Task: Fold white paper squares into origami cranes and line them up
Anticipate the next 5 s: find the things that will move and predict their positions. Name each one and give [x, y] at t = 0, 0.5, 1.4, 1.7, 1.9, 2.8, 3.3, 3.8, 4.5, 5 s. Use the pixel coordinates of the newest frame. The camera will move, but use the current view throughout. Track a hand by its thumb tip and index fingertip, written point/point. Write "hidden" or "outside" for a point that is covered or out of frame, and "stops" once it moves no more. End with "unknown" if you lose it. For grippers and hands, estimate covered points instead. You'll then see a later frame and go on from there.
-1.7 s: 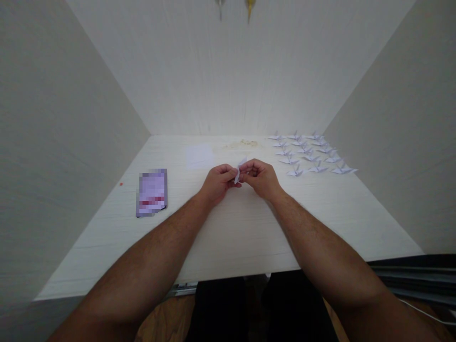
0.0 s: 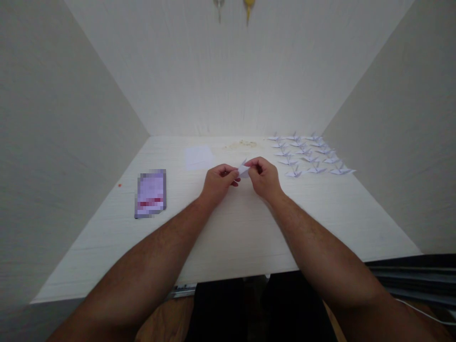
left hand: [241, 172]/[238, 173] [239, 170]/[235, 174] [241, 168]/[239, 171] [241, 168]/[240, 174] [245, 173]/[243, 169] [237, 166]/[236, 166] [239, 168]/[239, 173] [238, 167]/[239, 172] [233, 164]/[234, 169] [237, 165]/[235, 162]
right hand: [250, 169]/[246, 167] [245, 169]/[243, 170] [244, 171]/[244, 173] [246, 172]/[246, 174] [246, 170]/[247, 172] [243, 178]/[239, 173] [242, 176]/[238, 174] [241, 176]/[240, 173] [243, 170]/[241, 171] [241, 173]/[240, 174]

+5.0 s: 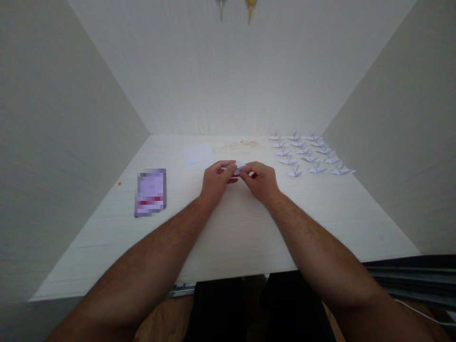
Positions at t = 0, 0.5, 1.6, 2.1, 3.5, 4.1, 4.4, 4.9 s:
left hand: [237, 165]/[235, 162] [234, 163]/[235, 165] [239, 175]/[239, 165] [242, 172]/[238, 166] [243, 174]/[240, 167] [243, 172]/[239, 167] [242, 172]/[239, 165] [239, 172]/[240, 171]
right hand: [241, 172]/[239, 174] [244, 172]/[243, 171] [242, 170]/[244, 168] [242, 169]/[245, 171] [246, 167]/[247, 163] [244, 166]/[245, 167] [247, 164]/[247, 165] [242, 169]/[245, 169]

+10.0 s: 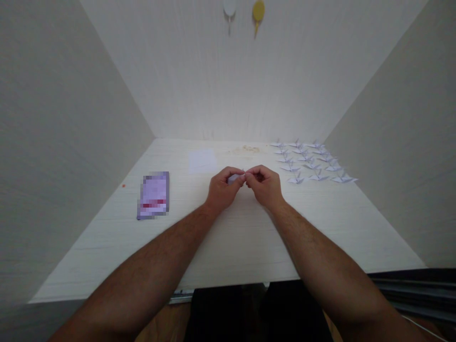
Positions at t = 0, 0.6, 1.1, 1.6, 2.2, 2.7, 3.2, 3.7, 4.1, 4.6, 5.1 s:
partly folded white paper crane: [238, 176] [241, 174] [241, 176] [242, 175] [244, 176] [245, 179] [245, 181] [243, 174] [240, 177] [234, 191] [236, 193]
left hand: [246, 178]/[243, 174] [246, 175]/[241, 175] [246, 175]/[242, 177] [246, 175]/[241, 177] [248, 178]/[242, 185] [246, 179]/[243, 184] [245, 178]/[242, 183] [244, 177]/[239, 180] stops
right hand: [246, 174]/[246, 176] [251, 168]/[252, 172] [248, 171]/[250, 174] [241, 175]/[247, 173] [243, 175]/[248, 178] [245, 172]/[250, 180] [246, 172]/[252, 181] [243, 176]/[247, 181] [239, 180]/[244, 186] [238, 189]/[243, 193] [240, 191]/[245, 194]

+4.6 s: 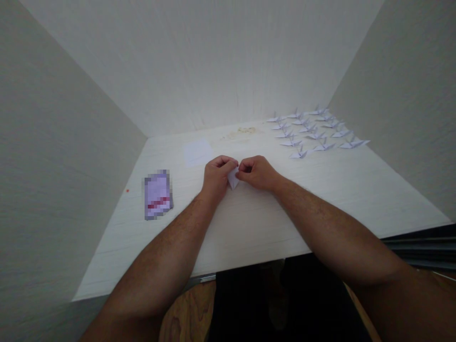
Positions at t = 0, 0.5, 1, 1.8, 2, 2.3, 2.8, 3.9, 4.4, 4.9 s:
partly folded white paper crane: [234, 177] [235, 179] [240, 162] [239, 163] [238, 162] [239, 157] [238, 161] [235, 162] [240, 164] [239, 165]
right hand: [237, 175]/[243, 177] [240, 176]/[246, 178] [241, 162]/[249, 165] [240, 163]/[249, 166] [241, 160]/[248, 164] [241, 160]/[248, 163] [242, 160]/[244, 157] [240, 161]/[241, 158] [239, 164]/[243, 162] [239, 164]/[242, 163]

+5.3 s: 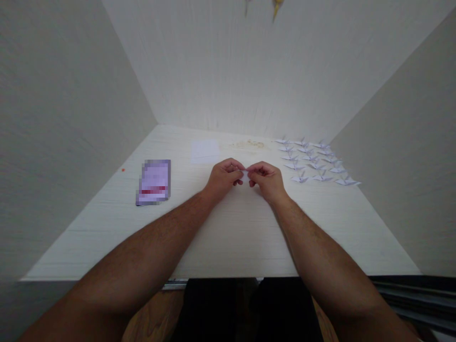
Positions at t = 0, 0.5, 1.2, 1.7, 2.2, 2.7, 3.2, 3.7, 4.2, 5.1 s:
left hand: [244, 174]/[243, 171] [245, 172]/[243, 172] [246, 172]/[242, 167] [246, 174]/[242, 167] [245, 174]/[242, 167] [244, 174]/[241, 167] [243, 174]/[240, 164] [243, 172]/[238, 163] [243, 172]/[241, 170] [241, 170]/[241, 172]

